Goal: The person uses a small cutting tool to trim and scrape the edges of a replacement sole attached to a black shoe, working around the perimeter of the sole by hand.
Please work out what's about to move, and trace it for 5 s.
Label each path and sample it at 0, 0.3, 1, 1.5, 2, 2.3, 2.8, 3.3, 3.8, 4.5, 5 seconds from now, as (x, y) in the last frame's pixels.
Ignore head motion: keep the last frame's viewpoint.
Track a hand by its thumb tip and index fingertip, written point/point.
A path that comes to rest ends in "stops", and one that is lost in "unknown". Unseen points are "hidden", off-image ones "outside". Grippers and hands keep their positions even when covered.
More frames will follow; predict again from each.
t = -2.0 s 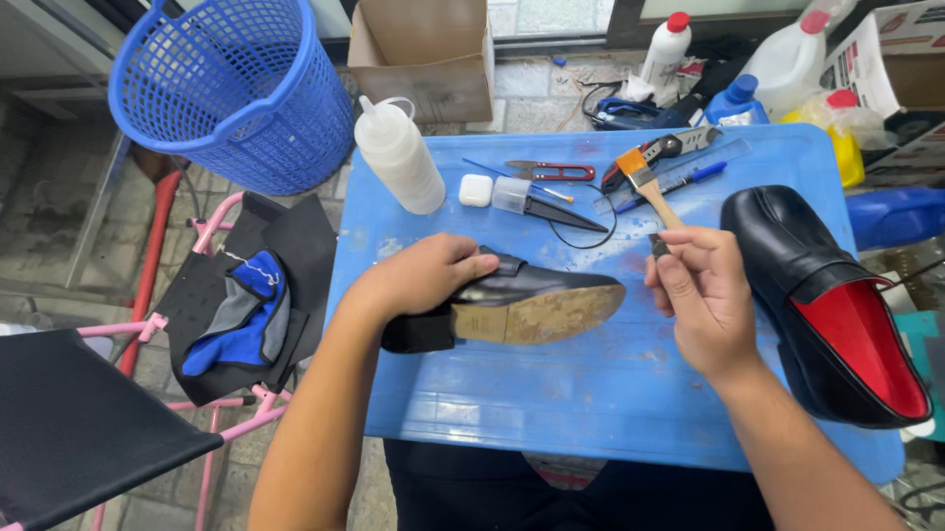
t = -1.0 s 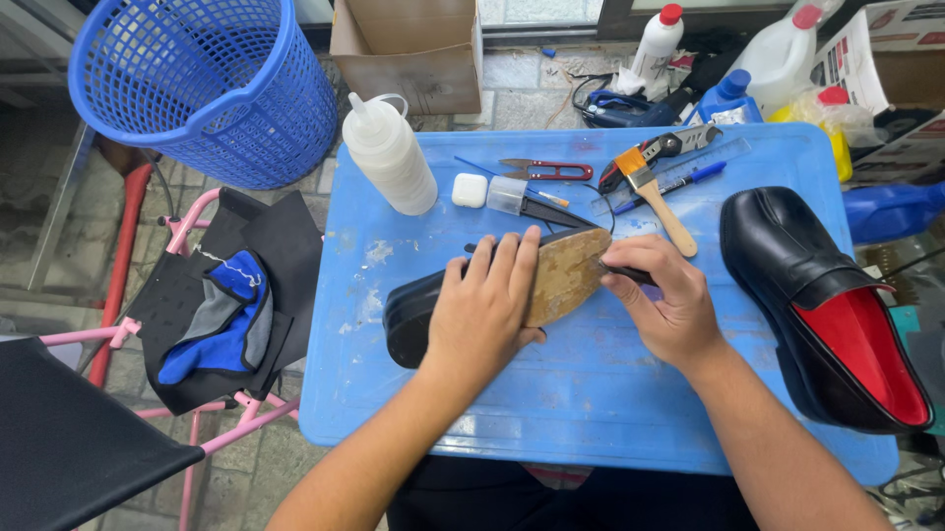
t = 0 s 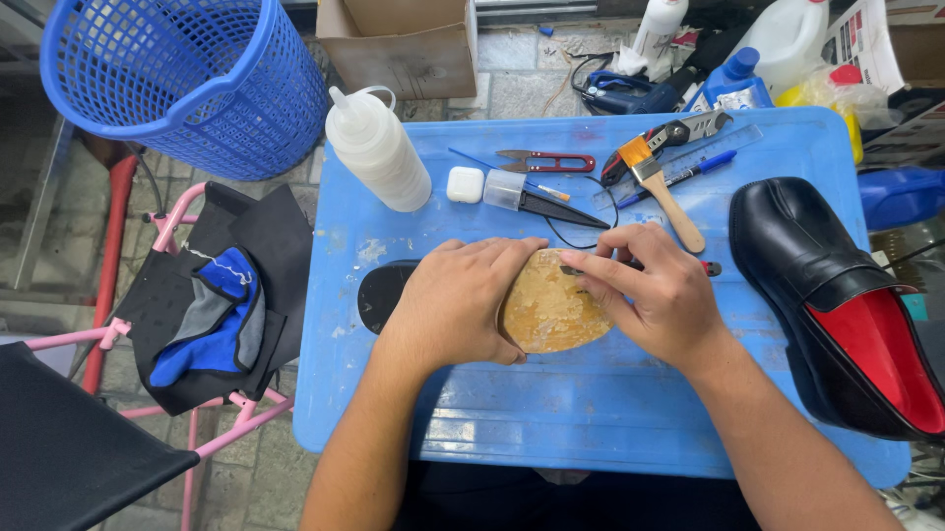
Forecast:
slim black and red craft knife: (644, 267) (641, 268) (632, 271) (635, 272) (631, 273) (630, 275) (638, 275) (633, 280) (631, 281) (653, 308) (645, 316)
left hand: (514, 360)/(540, 243) (515, 361)/(542, 242) (556, 300)/(543, 232) (554, 299)/(539, 232) (556, 303)/(545, 231) (558, 304)/(547, 245) (562, 300)/(546, 240) (559, 302)/(543, 241) (557, 303)/(543, 244) (548, 249)/(530, 241) (548, 250)/(526, 253)
right hand: (586, 283)/(565, 256) (586, 284)/(562, 263) (583, 275)/(567, 250) (577, 280)/(560, 257) (590, 277)/(565, 257) (600, 276)/(574, 250) (585, 282)/(563, 257) (587, 276)/(567, 259) (589, 273)/(575, 255) (606, 312)/(607, 294) (598, 314)/(596, 289)

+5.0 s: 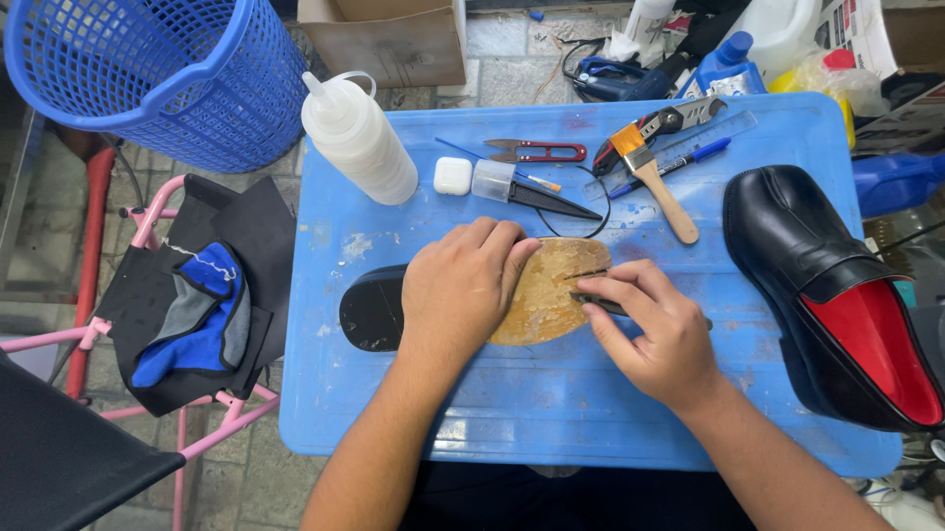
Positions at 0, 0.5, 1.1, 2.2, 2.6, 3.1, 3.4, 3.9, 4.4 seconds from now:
slim black and red craft knife: (635, 310) (618, 311) hidden hidden hidden (624, 319) (598, 306) stops
left hand: (536, 244)/(514, 247) (527, 239)/(505, 243) (528, 244)/(507, 241) (531, 246)/(507, 241) (522, 244)/(500, 247) (508, 238)/(490, 244) stops
right hand: (588, 308)/(585, 282) (593, 307)/(596, 284) (571, 287)/(580, 283) (606, 266)/(614, 268) (615, 307)/(640, 278) (602, 325)/(604, 303) (565, 302)/(571, 281) (554, 300)/(558, 270) (555, 299)/(557, 272)

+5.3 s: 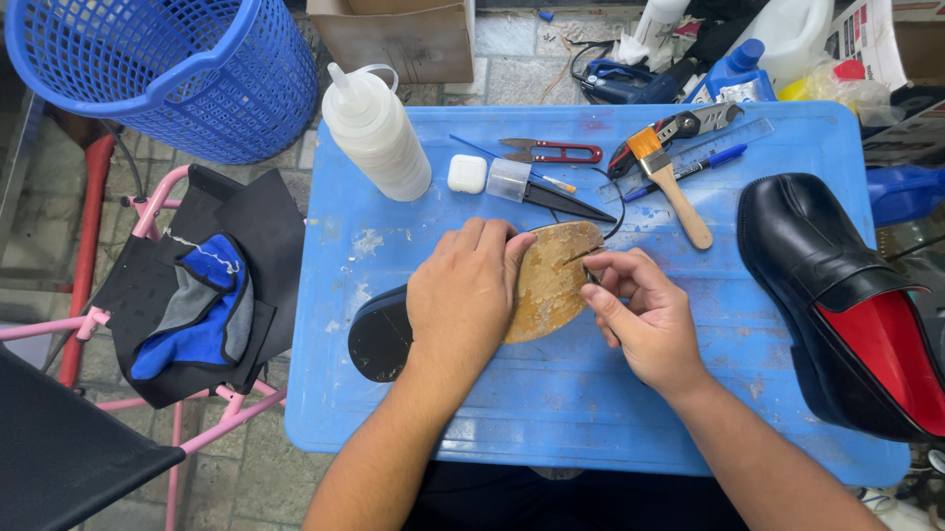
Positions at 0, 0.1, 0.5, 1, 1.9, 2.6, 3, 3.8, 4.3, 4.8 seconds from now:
black loafer with tan sole: (478, 301) (476, 299) (474, 301) (478, 308) (499, 293) (497, 295) (501, 292) stops
slim black and red craft knife: (616, 298) (617, 302) (646, 284) (638, 272) (668, 258) (663, 251) (659, 254) (646, 259) (648, 264) (642, 268)
left hand: (531, 237)/(510, 243) (530, 240)/(511, 243) (510, 252)/(517, 239) (547, 290)/(543, 252) (578, 322)/(544, 244) (580, 324)/(545, 244) (575, 303)/(559, 241) (570, 276)/(569, 256) (576, 276)/(578, 249) (583, 273)/(578, 250)
right hand: (587, 292)/(586, 264) (587, 304)/(585, 268) (606, 280)/(611, 237) (594, 281)/(591, 253) (598, 273)/(592, 252) (591, 278)/(583, 262) (596, 273)/(589, 256) stops

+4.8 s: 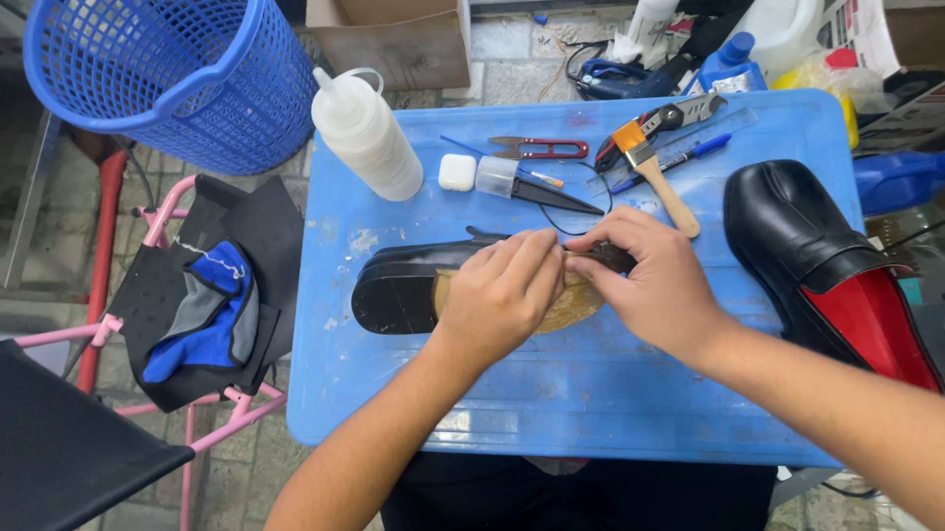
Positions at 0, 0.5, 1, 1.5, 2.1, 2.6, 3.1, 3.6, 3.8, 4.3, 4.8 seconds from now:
black loafer with tan sole: (487, 285) (486, 280) (483, 276) (476, 276) stops
slim black and red craft knife: (620, 258) (624, 254) (623, 262) (629, 249) (634, 238) (629, 233) (627, 238) (627, 239) (625, 243) (614, 246) (614, 243)
left hand: (561, 264)/(555, 242) (540, 261)/(534, 248) (535, 252)/(533, 237) (531, 278)/(511, 228) (533, 277)/(513, 233) (534, 277)/(512, 233) (535, 277)/(516, 233) (536, 276)/(514, 233) (535, 275)/(513, 232) (533, 275)/(513, 232) (531, 256)/(527, 245)
right hand: (573, 265)/(572, 244) (570, 263)/(570, 239) (570, 265)/(569, 244) (609, 261)/(610, 216) (574, 265)/(560, 254) (571, 263)/(533, 245) (564, 262)/(546, 239) (569, 262)/(536, 243) (565, 263)/(535, 244) (567, 259)/(538, 240) (569, 258)/(544, 244)

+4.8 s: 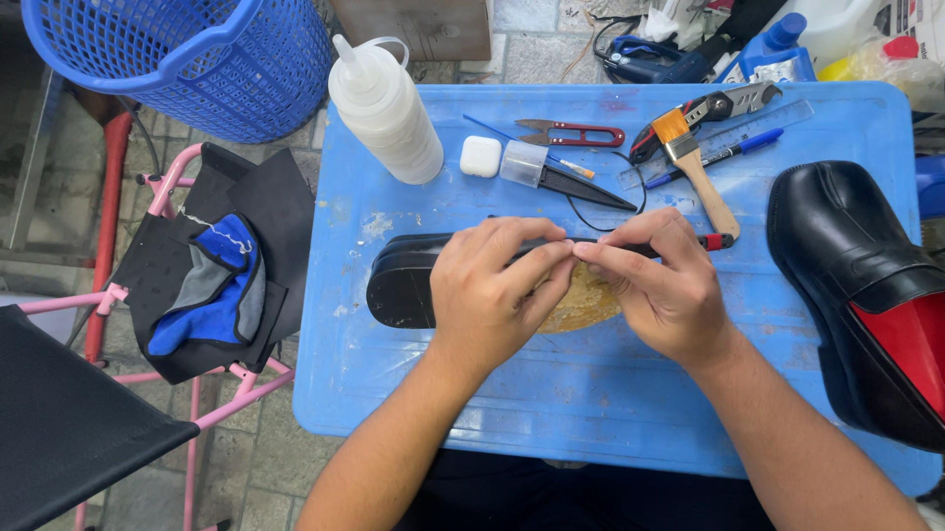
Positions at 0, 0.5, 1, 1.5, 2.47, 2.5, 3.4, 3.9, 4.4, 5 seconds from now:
slim black and red craft knife: (657, 249) (687, 260) (682, 259) (668, 255) (669, 268) (669, 269) (668, 264) (662, 266) (662, 261) (668, 257)
left hand: (566, 261)/(564, 250) (552, 245)/(542, 238) (542, 257)/(549, 246) (554, 276)/(557, 254) (574, 273)/(564, 252) (574, 272)/(563, 251) (576, 269)/(564, 240) (576, 271)/(564, 243) (575, 272)/(576, 250) (572, 294)/(577, 255)
right hand: (604, 262)/(580, 248) (628, 264)/(626, 250) (601, 275)/(587, 258) (615, 274)/(582, 255) (598, 279)/(592, 256) (598, 279)/(590, 256) (618, 271)/(583, 253) (611, 266)/(589, 251) (622, 253)/(625, 233) (620, 269)/(633, 212)

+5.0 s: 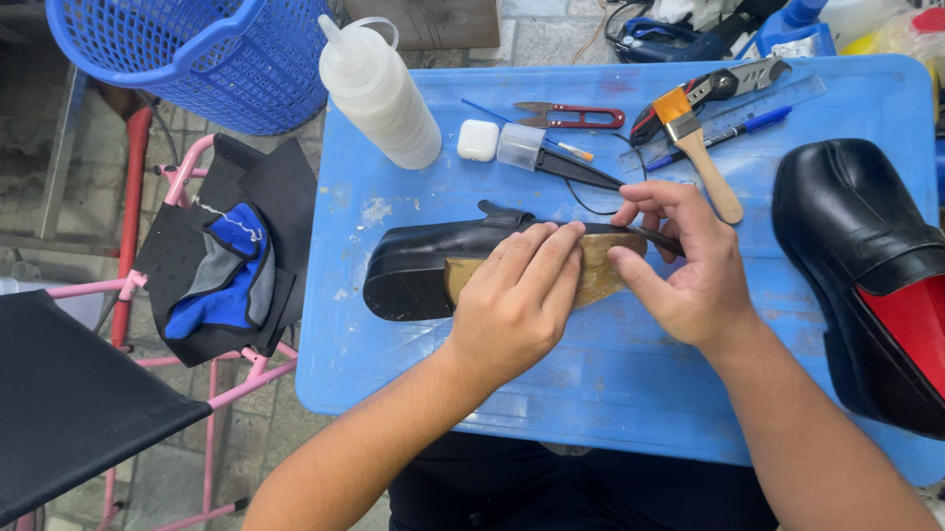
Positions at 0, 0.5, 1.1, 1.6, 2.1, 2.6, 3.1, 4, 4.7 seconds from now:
slim black and red craft knife: (664, 242) (701, 240) (711, 276) stops
left hand: (564, 277)/(570, 238) (574, 241)/(565, 223) (569, 243)/(563, 230) (574, 253)/(567, 237) (567, 254)/(559, 233) (580, 253)/(572, 232) (570, 243)/(553, 231) (570, 267)/(560, 260) (565, 267)/(569, 240)
right hand: (618, 255)/(631, 195) (664, 222)/(668, 182) (585, 264)/(591, 234) (578, 246)/(583, 240) (587, 234)/(591, 234) (611, 230)/(610, 234) (613, 237)/(605, 237) (568, 257)/(576, 246) (588, 250)/(599, 252)

